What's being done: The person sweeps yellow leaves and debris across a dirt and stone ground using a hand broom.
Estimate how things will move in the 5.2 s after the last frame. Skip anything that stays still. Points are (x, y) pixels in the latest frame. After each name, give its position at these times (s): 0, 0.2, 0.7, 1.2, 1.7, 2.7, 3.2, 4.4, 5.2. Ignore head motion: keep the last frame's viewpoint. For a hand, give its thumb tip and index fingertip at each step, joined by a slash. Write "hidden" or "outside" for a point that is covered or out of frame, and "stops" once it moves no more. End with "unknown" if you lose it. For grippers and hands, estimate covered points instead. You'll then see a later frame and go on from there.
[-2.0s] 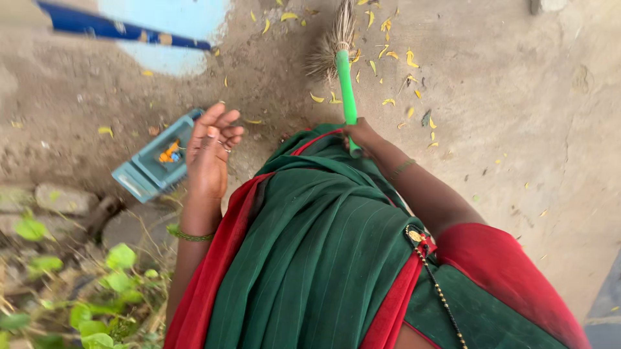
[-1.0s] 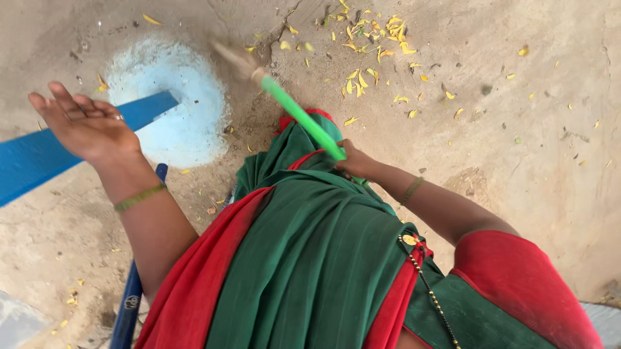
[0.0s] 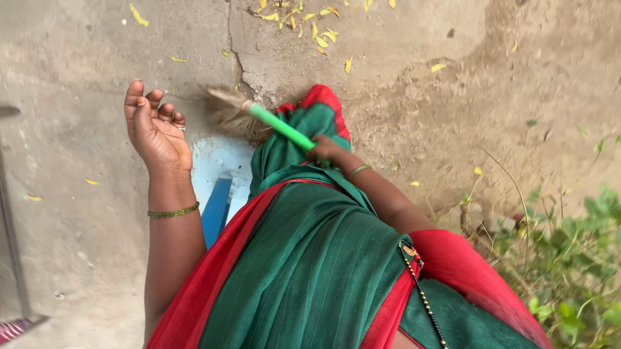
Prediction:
hand broom with green handle: (262, 114) (337, 79) (317, 82) (421, 77) (287, 27) outside outside outside outside
left hand: (142, 101)/(137, 86) (165, 83)/(163, 69) (256, 51)/(259, 37) (287, 40)/(290, 30) outside outside outside outside outside
right hand: (307, 154)/(310, 142) (348, 129)/(350, 132) (335, 150)/(332, 154) (395, 108)/(392, 112) (309, 109)/(302, 106) (272, 44)/(265, 43) (364, 23)/(363, 27) (359, 57)/(364, 57) (338, 61)/(338, 70)

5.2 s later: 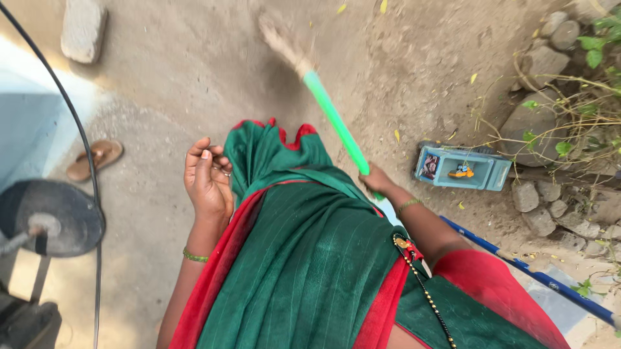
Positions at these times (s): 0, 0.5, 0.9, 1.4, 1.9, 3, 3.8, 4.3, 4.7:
hand broom with green handle: (316, 89) (279, 50) (177, 102) (232, 34) (134, 56) outside outside outside outside
left hand: (204, 151)/(204, 141) (104, 131)/(103, 120) (70, 138)/(69, 127) (3, 154)/outside outside outside unknown
right hand: (358, 175)/(361, 172) (285, 113)/(292, 114) (259, 153)/(252, 154) (253, 91)/(255, 92) (203, 106)/(199, 110) outside outside outside outside

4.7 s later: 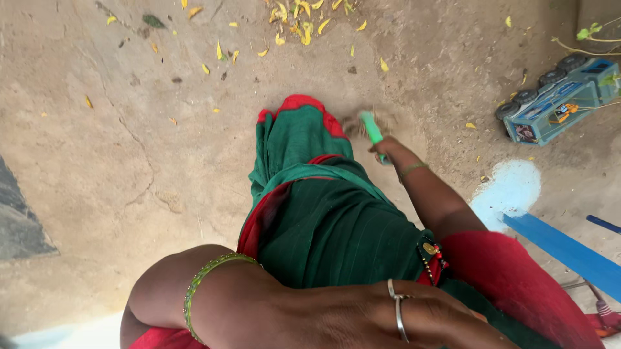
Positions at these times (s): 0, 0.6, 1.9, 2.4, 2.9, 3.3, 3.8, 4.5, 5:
hand broom with green handle: (370, 125) (407, 79) outside (246, 110) outside (141, 84) (160, 67) (13, 156) outside
left hand: (306, 348)/(452, 329) (233, 101)/(261, 78) (212, 184)/(222, 161) (188, 208)/(195, 183) (147, 283)/(153, 258) (48, 261)/(54, 237) outside outside outside
right hand: (365, 150)/(372, 150) (429, 164)/(438, 164) (339, 49)/(343, 52) (320, 133)/(323, 132) (290, 49)/(294, 50) (254, 122)/(258, 121) (203, 79)/(207, 86) (95, 157)/(100, 159) outside

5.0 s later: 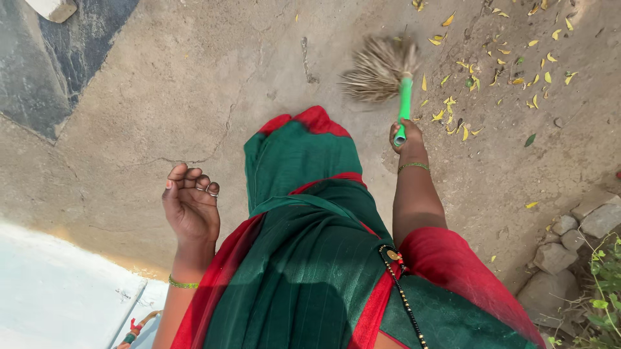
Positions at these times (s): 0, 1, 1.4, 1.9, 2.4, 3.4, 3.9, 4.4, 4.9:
hand broom with green handle: (405, 85) outside outside outside outside outside outside outside outside
left hand: (167, 182)/(183, 169) outside outside outside outside outside outside outside outside
right hand: (396, 114)/(394, 118) (340, 7)/(333, 15) outside outside outside outside outside outside outside

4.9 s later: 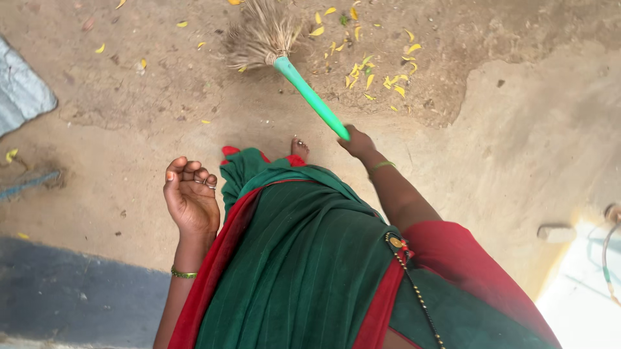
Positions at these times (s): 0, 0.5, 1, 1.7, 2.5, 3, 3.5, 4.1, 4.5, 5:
hand broom with green handle: (286, 69) (400, 153) (286, 19) (440, 120) outside (472, 66) outside outside outside outside
left hand: (169, 172)/(183, 161) outside outside outside outside outside outside outside outside outside
right hand: (337, 142)/(345, 131) (389, 211)/(394, 216) (289, 81)/(301, 83) (409, 157)/(416, 165) (416, 83)/(423, 81) (449, 94)/(451, 103) outside (492, 5)/(495, 12) outside outside

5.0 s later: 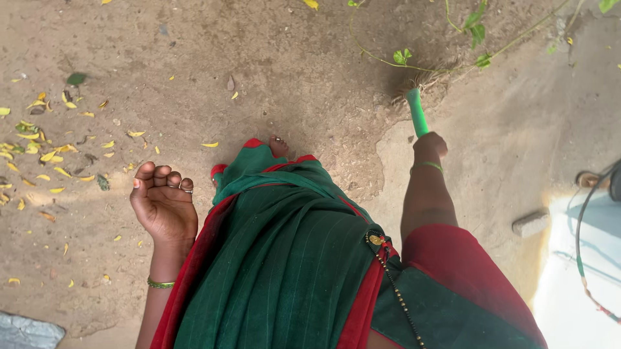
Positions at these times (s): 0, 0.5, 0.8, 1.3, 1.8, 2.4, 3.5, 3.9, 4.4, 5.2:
hand broom with green handle: (414, 100) (212, 42) (245, 50) (109, 31) (120, 27) (90, 110) (103, 195) (53, 151) outside outside
left hand: (135, 181)/(150, 169) (119, 175)/(137, 161) (88, 163)/(101, 148) outside (35, 227)/(32, 209) (102, 205)/(95, 193) (49, 307)/(46, 294) (43, 336)/(45, 321) (37, 343)/(35, 329) outside
right hand: (413, 144)/(422, 142) (298, 90)/(310, 84) (308, 113)/(324, 103) (191, 57)/(204, 47) (137, 9)/(147, 6) (144, 24)/(151, 22) (107, 116)/(123, 118) (60, 112)/(73, 112) (30, 174)/(37, 169) outside

